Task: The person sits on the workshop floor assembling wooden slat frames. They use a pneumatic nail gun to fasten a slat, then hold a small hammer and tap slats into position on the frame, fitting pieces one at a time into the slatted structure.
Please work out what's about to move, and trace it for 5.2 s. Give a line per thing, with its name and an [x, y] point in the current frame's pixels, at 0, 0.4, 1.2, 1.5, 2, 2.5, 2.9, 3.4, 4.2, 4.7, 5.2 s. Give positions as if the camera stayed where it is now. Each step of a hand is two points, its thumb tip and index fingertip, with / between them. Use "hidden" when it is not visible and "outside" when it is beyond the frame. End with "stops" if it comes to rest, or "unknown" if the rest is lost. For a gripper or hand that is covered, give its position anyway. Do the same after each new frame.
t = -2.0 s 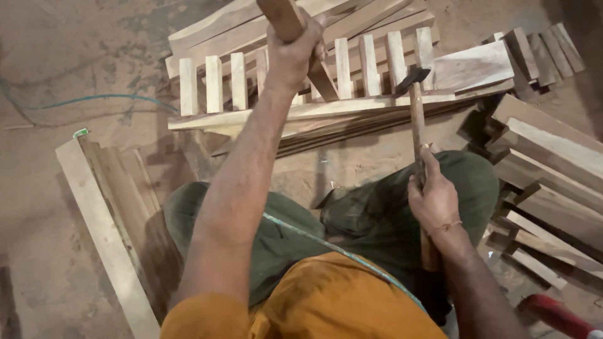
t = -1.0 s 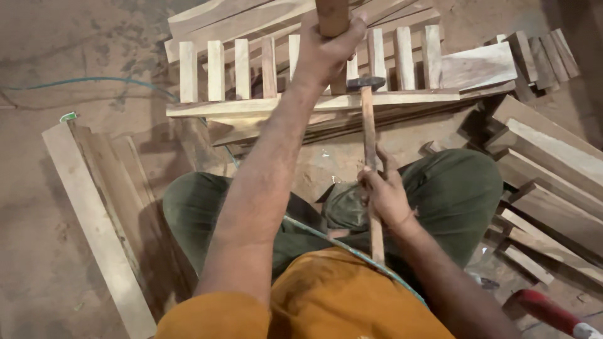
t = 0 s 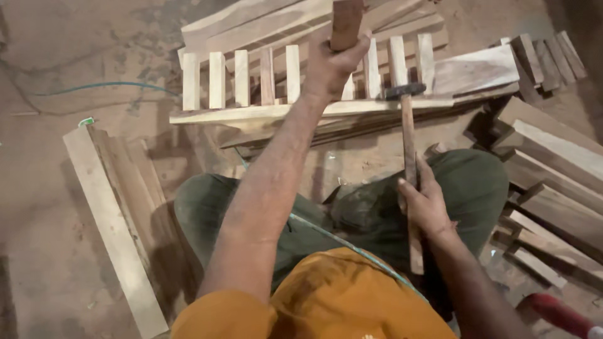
small hammer with wooden handle: [410, 160] [426, 157] [423, 156] [423, 156] [421, 156] [402, 157] [374, 169] [387, 164] [389, 163] [390, 157] [374, 157]
long dark wooden slat: [343, 41] [412, 33] [328, 37] [357, 37] [325, 38] [335, 43] [338, 49] [325, 51] [270, 62] [276, 63] [292, 64]
slatted wooden frame: [311, 93] [344, 93] [344, 92] [342, 94] [344, 93] [341, 94] [330, 98] [330, 99] [326, 96] stops
left hand: [367, 40]/[360, 53] [434, 35]/[432, 26] [355, 21]/[348, 38] [385, 29]/[373, 41] [354, 26]/[348, 40] [361, 27]/[354, 49] [356, 42]/[349, 55] [350, 47]/[346, 55] [298, 51]/[291, 70] [304, 50]/[298, 70] [313, 61]/[309, 66]
right hand: [399, 184]/[411, 155] [411, 174]/[435, 148] [407, 173]/[434, 147] [407, 172]/[434, 146] [405, 173]/[431, 148] [403, 170]/[409, 148] [385, 178]/[390, 154] [380, 185]/[390, 156] [382, 184]/[394, 154] [382, 176]/[394, 145] [370, 172]/[378, 145]

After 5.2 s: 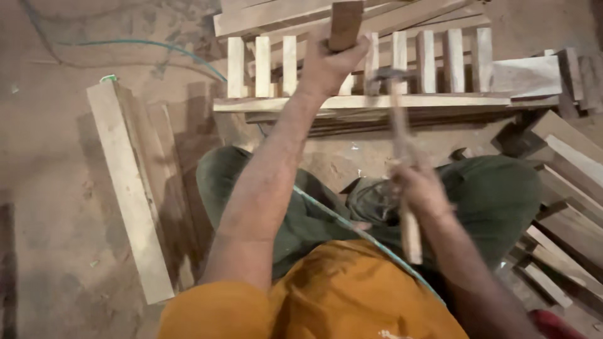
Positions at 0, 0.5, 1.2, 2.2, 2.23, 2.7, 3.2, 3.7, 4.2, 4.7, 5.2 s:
small hammer with wooden handle: [403, 153] [385, 159] [438, 163] [437, 158] [436, 158] [406, 155] [411, 154] [398, 162] stops
long dark wooden slat: [342, 42] [319, 38] [424, 29] [372, 24] [374, 27] [370, 30] [369, 33] [355, 28] [283, 36] [313, 38] [259, 39]
slatted wooden frame: [362, 85] [351, 86] [410, 75] [409, 75] [410, 75] [413, 74] [409, 73] [398, 77] [393, 79] stops
left hand: [366, 42]/[359, 46] [345, 36]/[338, 47] [453, 29]/[444, 31] [400, 22]/[388, 32] [401, 27]/[389, 34] [397, 26]/[387, 38] [393, 34]/[386, 37] [385, 20]/[369, 36] [303, 16]/[297, 32] [337, 41]/[333, 49] [283, 21]/[278, 37]
right hand: [398, 167]/[409, 141] [378, 177]/[383, 148] [426, 179]/[440, 151] [424, 177]/[443, 148] [424, 177]/[444, 149] [397, 173]/[408, 147] [407, 162]/[423, 140] [390, 181]/[397, 152] stops

